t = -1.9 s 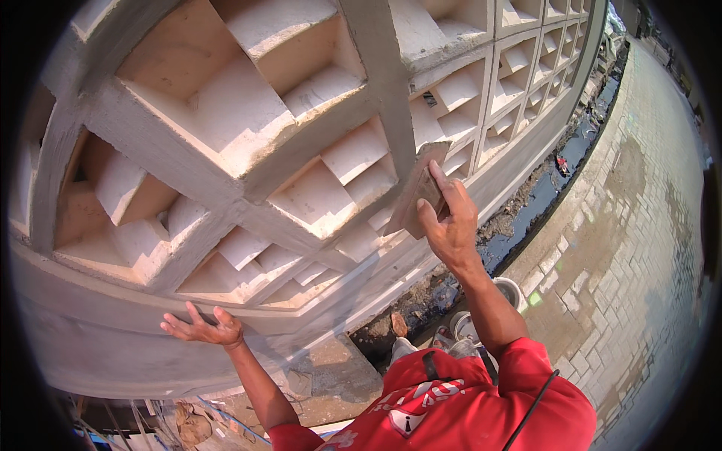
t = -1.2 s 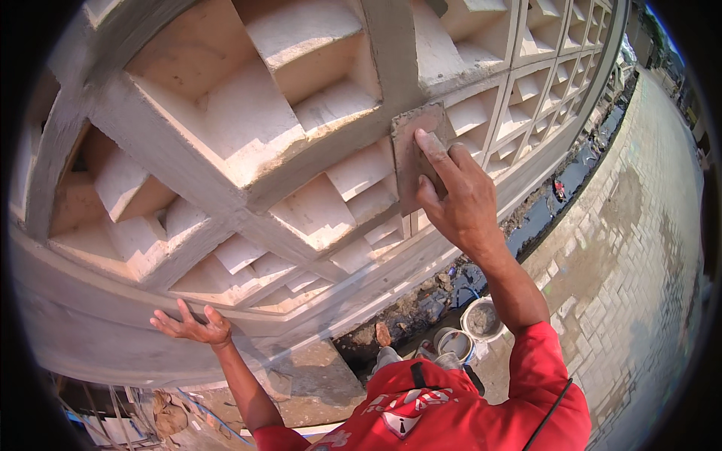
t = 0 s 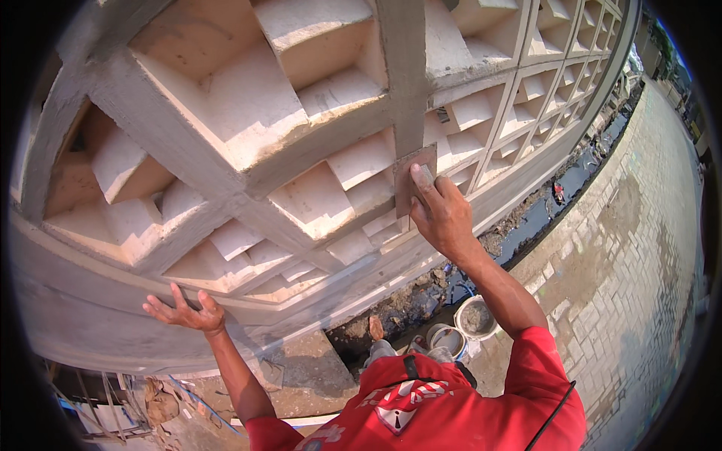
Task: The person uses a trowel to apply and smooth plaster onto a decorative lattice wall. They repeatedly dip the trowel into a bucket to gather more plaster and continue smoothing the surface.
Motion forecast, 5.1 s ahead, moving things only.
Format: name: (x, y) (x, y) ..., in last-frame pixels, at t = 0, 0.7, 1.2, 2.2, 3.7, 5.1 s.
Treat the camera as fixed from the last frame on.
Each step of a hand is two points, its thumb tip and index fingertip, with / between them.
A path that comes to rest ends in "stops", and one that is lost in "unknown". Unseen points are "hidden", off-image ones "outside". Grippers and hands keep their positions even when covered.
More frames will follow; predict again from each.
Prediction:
rectangular plastering trowel with wooden handle: (415, 180) (406, 218) (405, 214) (450, 188) (401, 235) (303, 287)
right hand: (420, 203)/(413, 164) (412, 237)/(409, 206) (409, 237)/(407, 204) (459, 180)/(435, 156) (428, 256)/(411, 229) (313, 287)/(329, 255)

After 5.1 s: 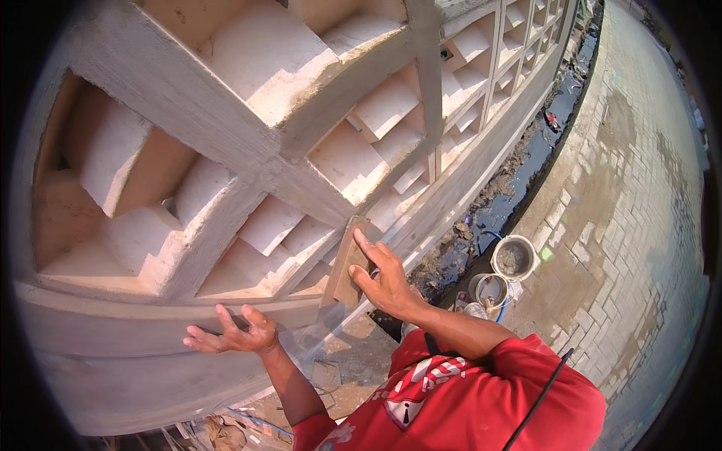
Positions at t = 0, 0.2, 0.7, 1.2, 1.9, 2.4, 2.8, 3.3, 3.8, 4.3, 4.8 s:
rectangular plastering trowel with wooden handle: (351, 265) (405, 198) (406, 224) (376, 249) (401, 198) (403, 185) (388, 215) (378, 288) (489, 309) (487, 302) (497, 307)
left hand: (243, 306)/(217, 303) (245, 308)/(219, 304) (251, 307)/(227, 301) (252, 305)/(232, 297) (250, 305)/(230, 298) (245, 304)/(224, 296) (243, 305)/(224, 297) (238, 302)/(219, 294) (231, 300)/(197, 298) unknown
right hand: (361, 262)/(368, 223) (413, 200)/(421, 170) (413, 224)/(414, 190) (390, 232)/(386, 204) (407, 202)/(411, 169) (409, 194)/(413, 165) (395, 218)/(402, 187) (388, 281)/(381, 251) (496, 306)/(490, 305) (493, 301)/(496, 301) (505, 306)/(505, 304)

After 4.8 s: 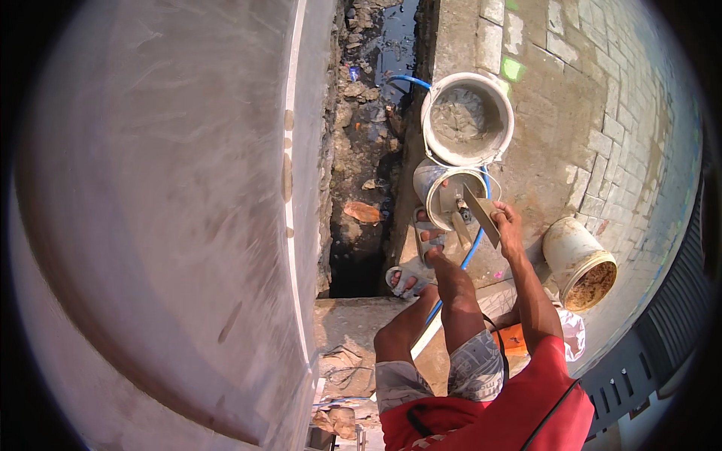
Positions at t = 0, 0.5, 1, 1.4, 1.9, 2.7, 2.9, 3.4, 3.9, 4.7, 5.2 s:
rectangular plastering trowel with wooden handle: (482, 215) (460, 132) (456, 135) (462, 134) (436, 275) outside outside outside outside hidden hidden
right hand: (495, 210)/(493, 201) (473, 126)/(469, 124) (467, 126)/(462, 128) (478, 129)/(468, 128) (469, 277)/(441, 251) outside outside unknown

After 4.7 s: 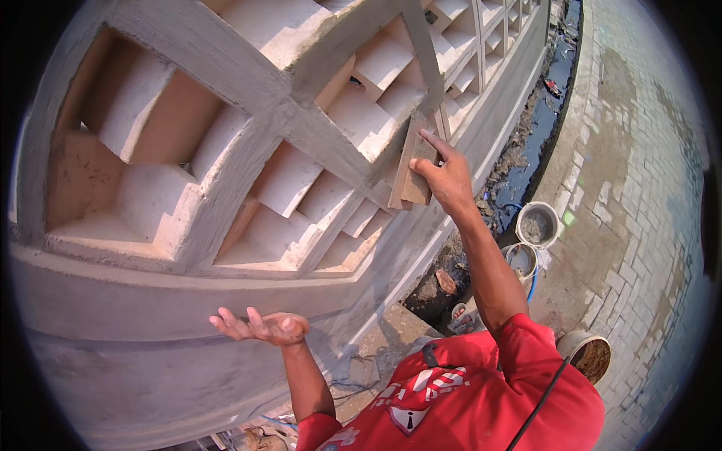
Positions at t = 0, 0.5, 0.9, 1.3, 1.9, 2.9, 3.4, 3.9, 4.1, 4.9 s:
rectangular plastering trowel with wooden handle: (413, 163) (407, 188) (400, 202) (362, 225) (443, 150) (374, 201) (399, 165) (469, 166) (470, 146) (451, 203)
left hand: (285, 322)/(246, 304) (282, 322)/(246, 303) (279, 321)/(243, 302) (278, 317)/(242, 298) (278, 313)/(239, 295) (278, 310)/(237, 296) (283, 311)/(247, 294) (289, 311)/(256, 294) stops
right hand: (412, 168)/(420, 140) (405, 193)/(411, 161) (402, 205)/(408, 171) (369, 230)/(375, 193) (447, 146)/(440, 122) (378, 207)/(388, 173) (403, 170)/(412, 142) (469, 165)/(462, 135) (468, 135)/(458, 109) (452, 198)/(433, 165)

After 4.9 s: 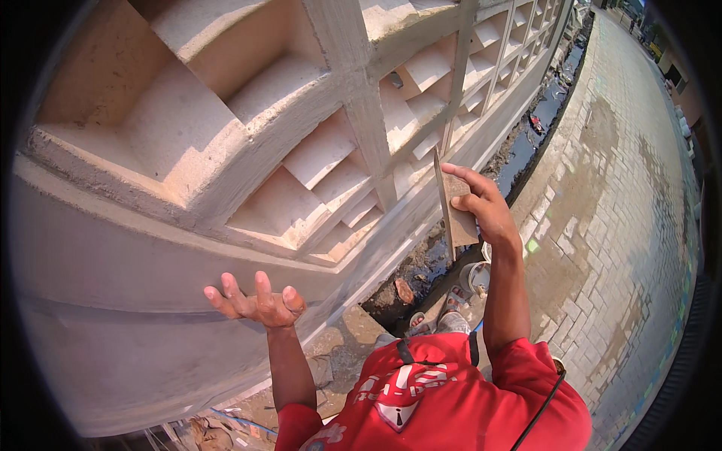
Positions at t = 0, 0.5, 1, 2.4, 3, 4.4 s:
rectangular plastering trowel with wooden handle: (453, 206) (423, 179) (411, 175) (369, 193) (372, 214) (418, 208)
left hand: (284, 290)/(258, 269) (266, 281)/(241, 258) stops
right hand: (457, 202)/(441, 169) (437, 180)/(429, 152) (428, 176)/(417, 150) (383, 194)/(388, 165) (390, 210)/(389, 179) (432, 206)/(419, 180)

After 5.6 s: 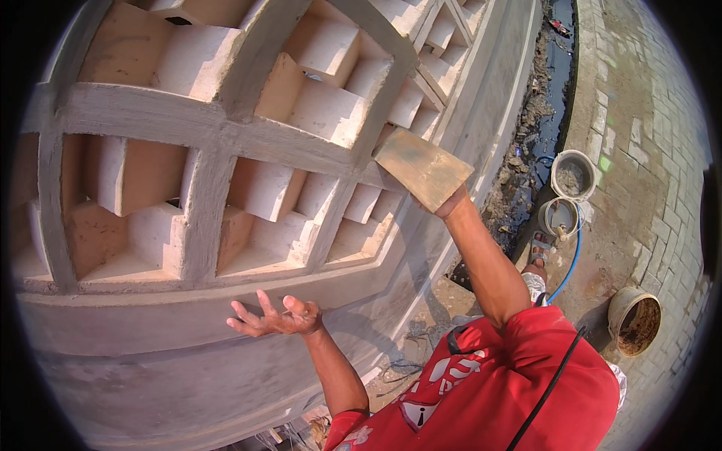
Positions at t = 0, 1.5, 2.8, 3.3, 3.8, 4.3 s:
rectangular plastering trowel with wooden handle: (423, 168) (371, 194) (354, 241) (348, 235) (395, 237) (408, 177)
right hand: (443, 155)/(420, 145) (379, 189)/(380, 154) (362, 234)/(359, 200) (355, 230)/(362, 189) (400, 224)/(383, 196) (419, 157)/(406, 156)

